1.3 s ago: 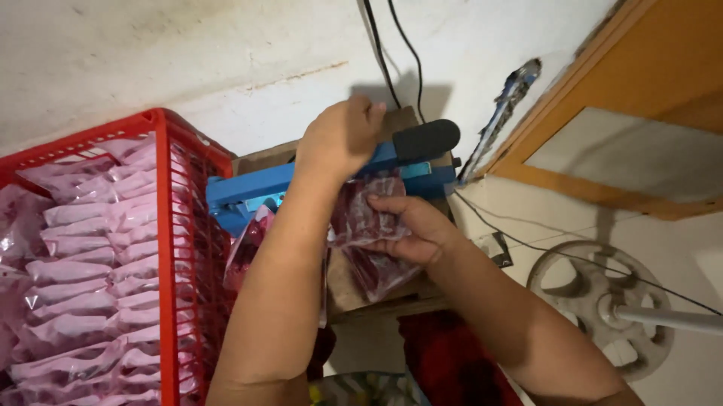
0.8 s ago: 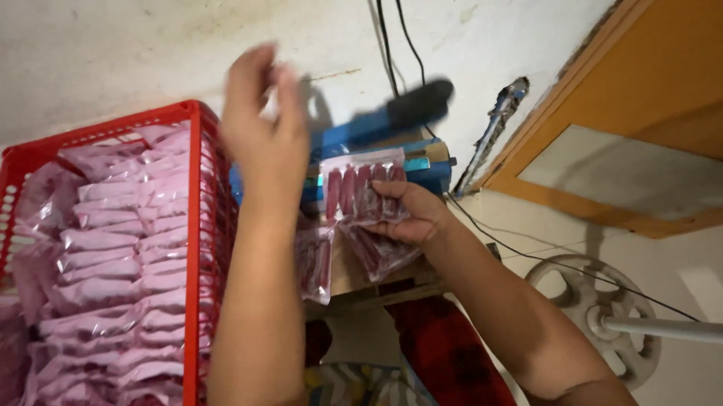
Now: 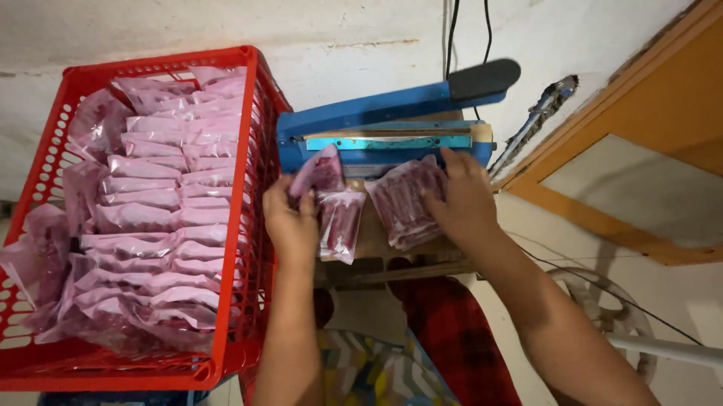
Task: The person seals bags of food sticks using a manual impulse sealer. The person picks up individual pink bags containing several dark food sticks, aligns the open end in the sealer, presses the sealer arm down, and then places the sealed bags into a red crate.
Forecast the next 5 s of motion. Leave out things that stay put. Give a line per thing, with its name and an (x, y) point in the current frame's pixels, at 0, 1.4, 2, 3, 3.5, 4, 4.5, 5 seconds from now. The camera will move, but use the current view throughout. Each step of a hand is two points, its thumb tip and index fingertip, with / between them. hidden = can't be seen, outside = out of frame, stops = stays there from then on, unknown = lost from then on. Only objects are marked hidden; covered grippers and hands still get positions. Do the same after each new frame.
blue impulse sealer arm: (398, 104) (398, 104) (398, 104) (398, 104) (398, 104) (393, 121) (410, 101) (394, 123)
pink bag of food sticks: (407, 197) (425, 200) stops
pink bag of food sticks: (317, 176) (387, 221) (438, 258) (391, 156) (398, 150) (402, 162) (392, 159) (403, 162)
left hand: (309, 195)/(288, 182) (354, 217)/(352, 213) (394, 238)/(398, 233) (360, 166)/(340, 161) (419, 39)/(401, 49) (430, 90)/(414, 102) (431, 68)/(415, 73) (424, 90)/(416, 96)
right hand: (419, 198)/(437, 154) (422, 195)/(417, 188) (446, 301)/(417, 241) (398, 157)/(393, 159) (401, 153)/(394, 152) (397, 163)/(393, 160) stops

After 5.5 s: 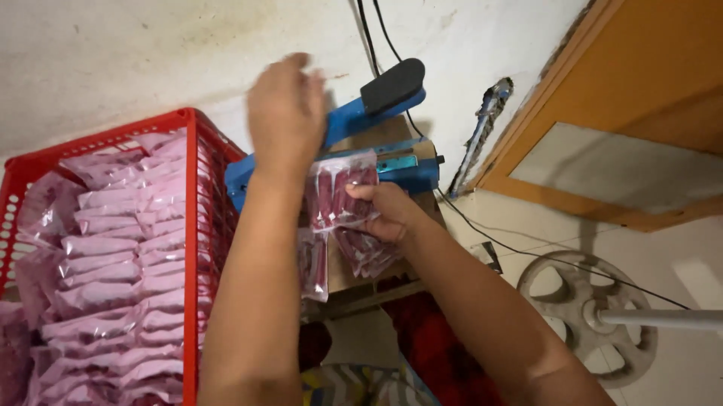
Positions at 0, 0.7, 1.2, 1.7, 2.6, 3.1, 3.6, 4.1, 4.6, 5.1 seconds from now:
blue impulse sealer arm: (337, 124) (337, 124) (337, 124) (337, 124) (337, 124) (337, 124) (337, 124) (337, 128) (335, 158) (345, 138)
pink bag of food sticks: (342, 192) (354, 217) (361, 228) (353, 227) stops
pink bag of food sticks: (312, 265) (312, 265) (313, 259) (290, 282) (359, 289) (374, 238) (343, 184) (347, 182) (351, 196) (348, 187)
left hand: (317, 79)/(309, 64) (289, 278)/(255, 261) (296, 255)/(279, 248) (280, 290)/(244, 275) (315, 285)/(300, 284) (336, 228)/(332, 222) (317, 176)/(298, 171) (298, 134)/(286, 137) (363, 111)/(352, 126) (359, 104)/(351, 109)
right hand: (346, 189)/(343, 185) (357, 222)/(370, 182) (358, 233)/(356, 202) (293, 274)/(292, 256) (387, 366)/(328, 272) (387, 260)/(375, 241) (354, 174)/(353, 178) (353, 173)/(350, 180) (359, 173)/(350, 184) (360, 168)/(350, 180)

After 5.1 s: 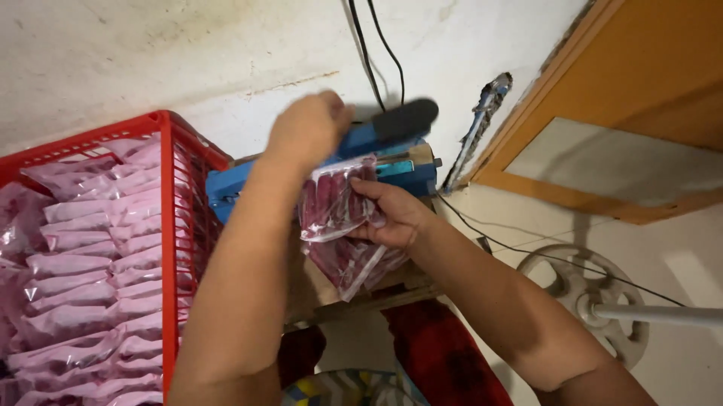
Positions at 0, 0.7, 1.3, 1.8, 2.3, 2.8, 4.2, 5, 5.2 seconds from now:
blue impulse sealer arm: (333, 147) (323, 161) (322, 141) stops
pink bag of food sticks: (338, 200) (343, 207) (337, 201) (337, 212) (365, 248) (373, 267) outside hidden hidden
left hand: (348, 110)/(339, 114) (347, 121)/(342, 121) (261, 225)/(248, 218) (314, 293)/(301, 279) (336, 257)/(327, 250) (364, 260)/(344, 242) outside outside outside
right hand: (351, 179)/(340, 190) (344, 188)/(339, 194) (344, 192)/(341, 195) (331, 218)/(334, 200) (366, 252)/(382, 241) (374, 274)/(390, 226) outside (351, 390)/(342, 377) (358, 383)/(349, 372)

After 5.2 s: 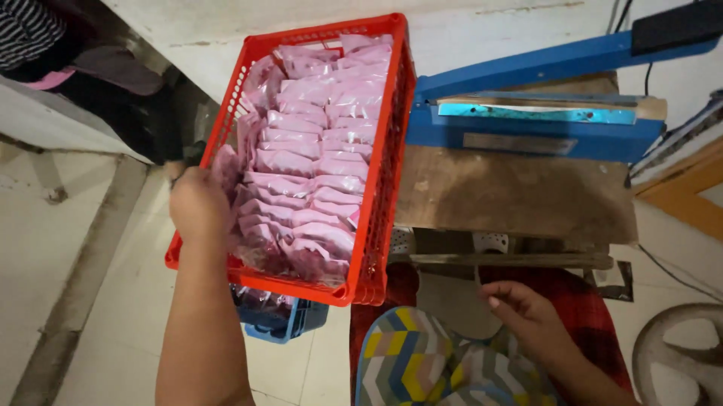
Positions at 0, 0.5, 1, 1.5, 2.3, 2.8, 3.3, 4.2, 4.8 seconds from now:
pink bag of food sticks: (225, 171) (221, 168) (458, 229) (557, 238) (550, 229) (493, 220) (522, 226) (406, 192) hidden
bunch of pink food stick bags: (227, 230) (227, 230) (227, 230) (228, 207) (213, 199) (439, 167) (552, 221) (437, 157) (419, 167)
left hand: (208, 176)/(211, 187) (214, 178)/(211, 183) (403, 255)/(403, 254) (236, 188)/(218, 193) (187, 191)/(185, 187) (412, 127)/(424, 118) (561, 177)/(529, 132) (430, 186)/(426, 143) (289, 109)/(282, 91)
right hand: (491, 302)/(482, 292) (457, 325)/(446, 312) (479, 245)/(433, 232) (608, 240)/(564, 209) (615, 226)/(570, 201) (623, 246)/(523, 192) (611, 213)/(585, 219) (447, 189)/(460, 156) (449, 176)/(455, 156)

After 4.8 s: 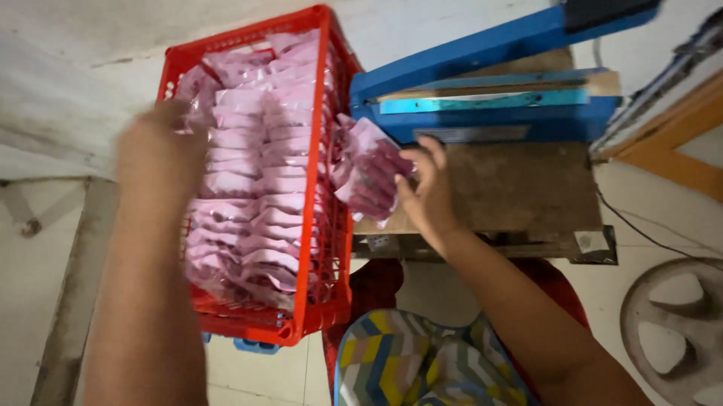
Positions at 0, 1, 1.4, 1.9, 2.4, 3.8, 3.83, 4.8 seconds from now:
bunch of pink food stick bags: (371, 169) (360, 163) (363, 168) (353, 162) stops
bunch of pink food stick bags: hidden (189, 142) (169, 158) (267, 133) (384, 177) stops
pink bag of food sticks: (197, 95) (197, 95) (197, 95) (197, 95) (197, 95) (194, 90) (195, 88) (231, 109)
left hand: (201, 135)/(191, 114) (198, 159)/(185, 160) (147, 161)/(141, 164) (214, 119)/(217, 131) (321, 142)/(319, 120) (206, 106)/(185, 107) (205, 106)/(187, 108) (175, 106)/(165, 118)
right hand: (398, 179)/(400, 157) (392, 170)/(392, 156) (393, 173)/(392, 157) (399, 185)/(420, 142) (393, 214)/(415, 159) (415, 187)/(428, 153) (415, 187)/(427, 154) (451, 215)/(469, 177)

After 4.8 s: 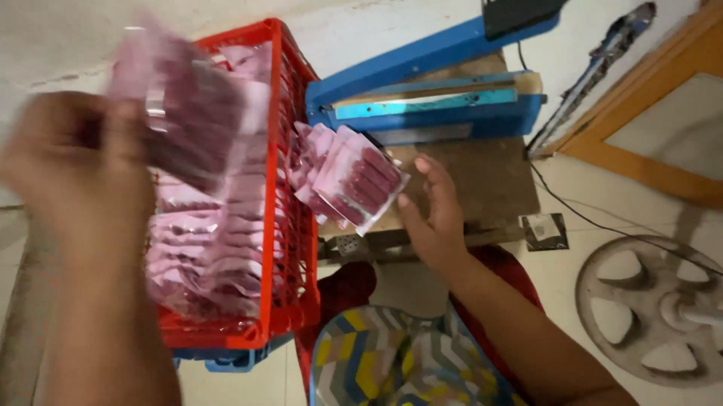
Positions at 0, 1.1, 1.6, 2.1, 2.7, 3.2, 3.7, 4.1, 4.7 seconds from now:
blue impulse sealer arm: (435, 54) (435, 54) (435, 54) (435, 54) (435, 54) (435, 54) (435, 54) (435, 54) (429, 78)
pink bag of food sticks: (186, 107) (396, 200) (387, 216) (415, 221) (477, 231) (499, 195) (466, 124) (437, 110) (436, 123)
left hand: (130, 108)/(121, 120) (367, 210)/(350, 194) (352, 210)/(322, 195) (399, 223)/(385, 211) (445, 221)/(431, 215) (472, 183)/(460, 176) (414, 102)/(412, 95) (392, 55)/(380, 50) (481, 35)/(453, 51)
right hand: (405, 200)/(418, 165) (400, 188)/(411, 161) (413, 199)/(408, 197) (444, 187)/(434, 183) (482, 273)/(455, 209) (497, 216)/(488, 189) (477, 126)/(471, 111) (444, 109)/(438, 106) (434, 106)/(426, 113)

